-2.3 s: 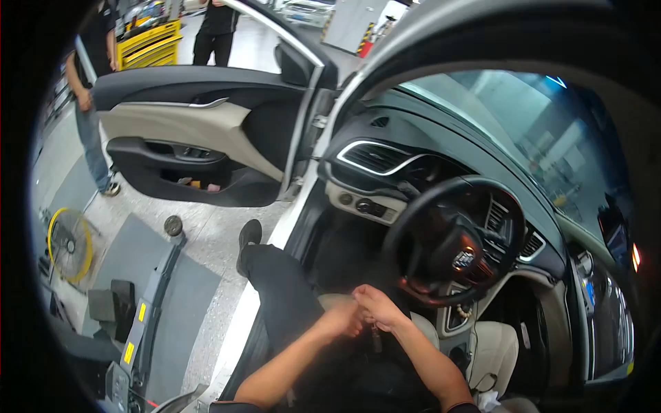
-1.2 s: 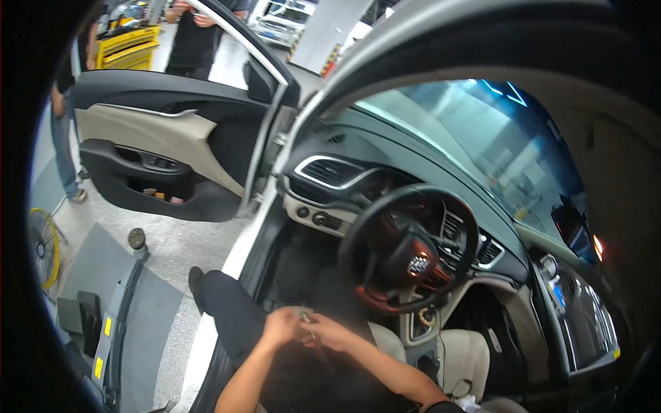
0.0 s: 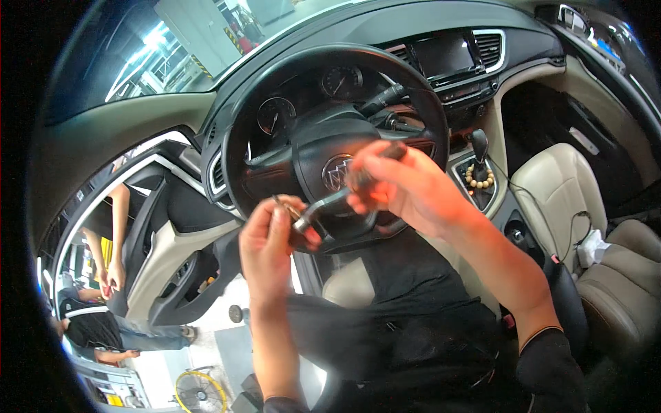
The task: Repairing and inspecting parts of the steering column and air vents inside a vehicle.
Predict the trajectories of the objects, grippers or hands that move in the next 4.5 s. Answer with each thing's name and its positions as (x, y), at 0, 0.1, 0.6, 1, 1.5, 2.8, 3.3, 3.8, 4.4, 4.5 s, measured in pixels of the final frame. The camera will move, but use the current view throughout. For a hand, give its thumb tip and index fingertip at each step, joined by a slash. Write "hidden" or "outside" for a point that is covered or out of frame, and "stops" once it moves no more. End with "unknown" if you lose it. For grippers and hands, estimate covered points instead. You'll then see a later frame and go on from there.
small ratchet wrench with dark handle: (349, 190) (334, 144) (292, 111) (285, 107) (281, 108) (291, 100) (286, 104) (299, 102) (279, 109) (284, 106)
left hand: (279, 207)/(298, 205) (226, 167)/(244, 164) (237, 116)/(228, 96) (252, 111)/(242, 90) (255, 107)/(250, 91) (267, 127)/(252, 95) (269, 123)/(253, 102) (262, 127)/(248, 102) stops
right hand: (373, 157)/(363, 167) (353, 120)/(345, 129) (295, 96)/(295, 103) (292, 93)/(288, 99) (291, 93)/(288, 97) (301, 86)/(296, 91) (292, 98)/(301, 102) (301, 98)/(308, 99) (287, 105)/(293, 98) (293, 102)/(297, 100)

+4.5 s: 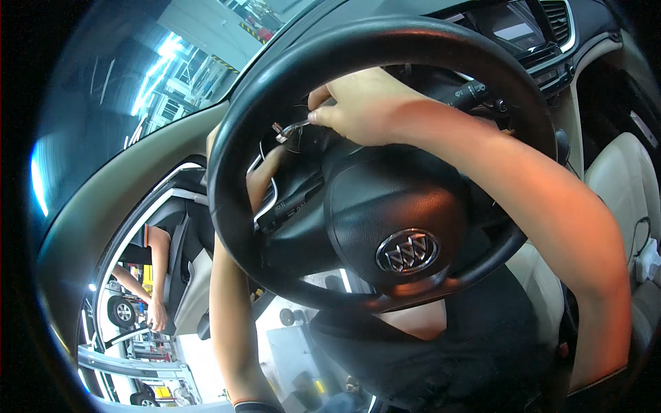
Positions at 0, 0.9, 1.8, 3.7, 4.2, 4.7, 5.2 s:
small ratchet wrench with dark handle: (305, 122) (307, 127) (314, 120) (291, 168) (294, 164) (296, 151) (293, 153)
left hand: (278, 150)/(254, 122) (262, 135)/(278, 127) (260, 138)/(273, 131) (290, 162)/(283, 143) (279, 148)/(285, 131) (271, 138)/(282, 132) (272, 135)/(285, 128)
right hand: (315, 119)/(321, 110) (322, 118)/(322, 116) (301, 132)/(313, 126) (292, 136)/(282, 120) (275, 126)/(279, 119) (269, 124)/(274, 124) (258, 126)/(270, 122)

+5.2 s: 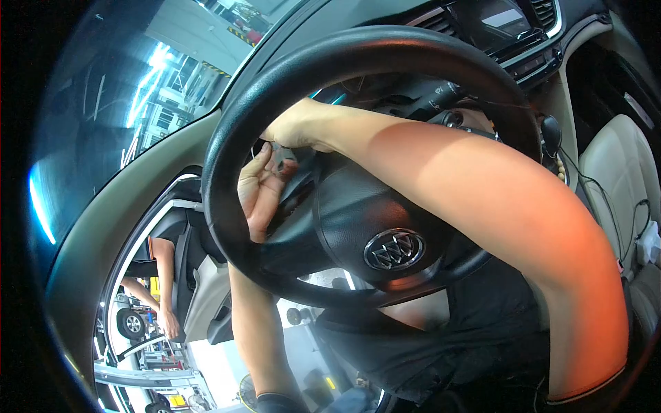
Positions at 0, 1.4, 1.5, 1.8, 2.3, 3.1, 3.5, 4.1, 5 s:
small ratchet wrench with dark handle: (284, 160) (270, 176) (273, 174) (278, 172) (282, 182) (282, 174) (298, 171) hidden hidden
left hand: (261, 145)/(274, 137) (258, 155)/(267, 148) (254, 158)/(264, 151) (260, 157)/(271, 150) (263, 162)/(269, 156) (257, 154)/(263, 146) (271, 138)/(281, 125) (276, 126)/(290, 119) (296, 150)/(298, 148)
right hand: (248, 137)/(260, 131) (250, 145)/(261, 147) (247, 149)/(259, 154) (255, 143)/(264, 137) (256, 143)/(260, 133) (252, 150)/(255, 140) (280, 136)/(284, 137) (288, 131)/(284, 130) (285, 162)/(291, 172)

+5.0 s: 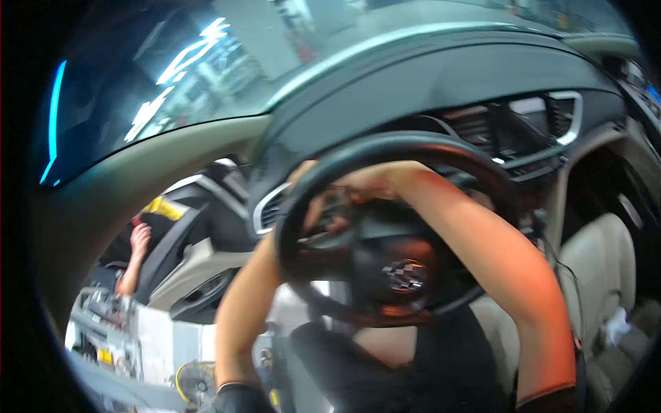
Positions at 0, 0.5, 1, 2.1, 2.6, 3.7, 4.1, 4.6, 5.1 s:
small ratchet wrench with dark handle: hidden (355, 250) (582, 308) (570, 310) (517, 277) (446, 136) (428, 129) (423, 125) (423, 125)
left hand: (319, 177)/(319, 176) (226, 178)/(238, 177) (226, 332)/(243, 323) (509, 312)/(511, 304) (419, 181)/(426, 172) (406, 124)/(407, 123) (402, 120)/(402, 119) (399, 116)/(399, 114) (396, 119)/(397, 120)
right hand: (321, 184)/(321, 194) (344, 210)/(341, 216) (572, 265)/(561, 276) (571, 289)/(563, 284) (486, 245)/(473, 234) (419, 137)/(423, 131) (431, 137)/(438, 127) (428, 131)/(436, 122) (433, 128)/(430, 123)

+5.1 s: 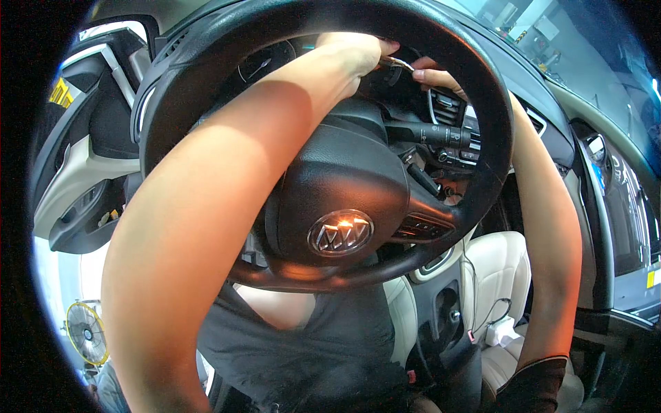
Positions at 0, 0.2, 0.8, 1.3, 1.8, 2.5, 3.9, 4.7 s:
small ratchet wrench with dark handle: (409, 68) (411, 71) (423, 69) (413, 67) (417, 69) (414, 68) hidden (375, 93)
left hand: (382, 47)/(383, 48) (370, 40)/(373, 41) (375, 49)/(381, 45) (382, 59)/(389, 57) (391, 55)/(398, 62) (390, 49)/(396, 50) (390, 63)/(376, 62) (346, 39)/(344, 46)
right hand: (420, 76)/(415, 71) (424, 83)/(426, 76) (438, 81)/(438, 71) (426, 79)/(425, 66) (431, 82)/(429, 69) (432, 81)/(428, 66) (426, 82)/(444, 76) (400, 71)/(392, 74)

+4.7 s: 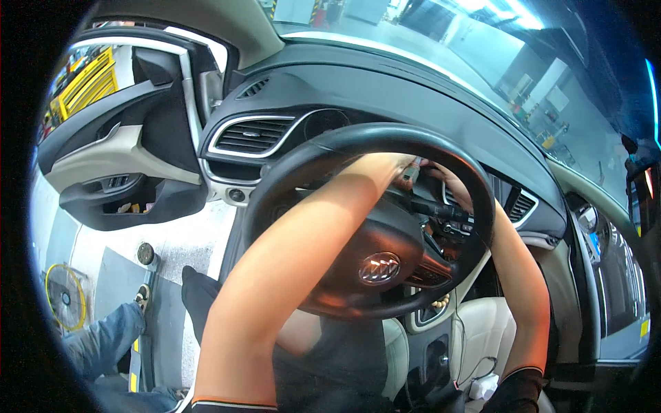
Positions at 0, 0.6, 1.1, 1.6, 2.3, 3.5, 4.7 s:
small ratchet wrench with dark handle: (410, 173) (428, 175) (420, 178) (425, 173) (437, 171) (434, 173) (425, 176)
left hand: (398, 128)/(394, 131) (200, 116)/(202, 121) (398, 113)/(399, 120) (414, 155)/(416, 160) unknown
right hand: (432, 159)/(425, 159) (443, 167)/(437, 160) (436, 163)/(435, 160) (431, 152)/(424, 159) (439, 151)/(434, 155) (435, 150)/(428, 149) (439, 154)/(431, 155)

